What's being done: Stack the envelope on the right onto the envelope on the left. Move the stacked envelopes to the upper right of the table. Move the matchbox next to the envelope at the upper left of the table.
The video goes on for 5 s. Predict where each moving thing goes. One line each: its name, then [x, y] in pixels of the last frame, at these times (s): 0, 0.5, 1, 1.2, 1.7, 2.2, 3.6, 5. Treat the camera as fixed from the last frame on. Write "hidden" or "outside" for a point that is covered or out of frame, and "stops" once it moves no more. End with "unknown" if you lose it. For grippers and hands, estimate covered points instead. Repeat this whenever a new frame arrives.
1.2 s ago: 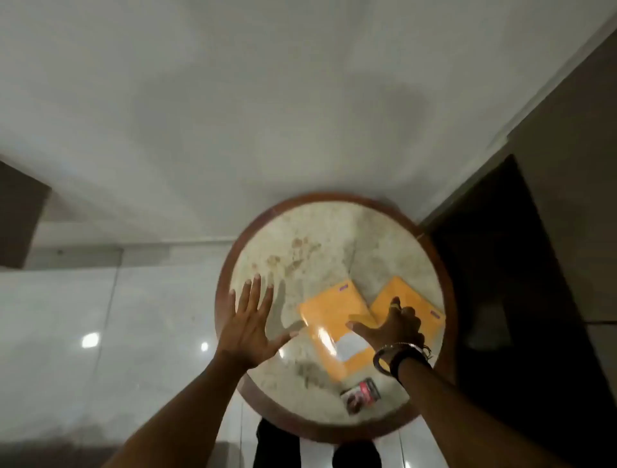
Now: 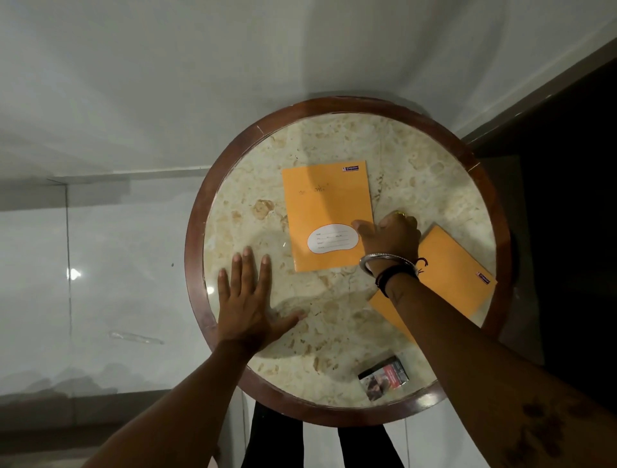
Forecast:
orange envelope-like notebook with white label: [328, 215] [327, 215] [327, 215] [327, 215] [331, 205] [338, 190] hidden hidden
orange envelope-like notebook with white label: [436, 284] [440, 263] [444, 240] [392, 214] [326, 214] [338, 201] [430, 186] [430, 186]
small red and black matchbox: [383, 378] [383, 378] [383, 378] [383, 378] [383, 378] [383, 378] [383, 378] [334, 156]

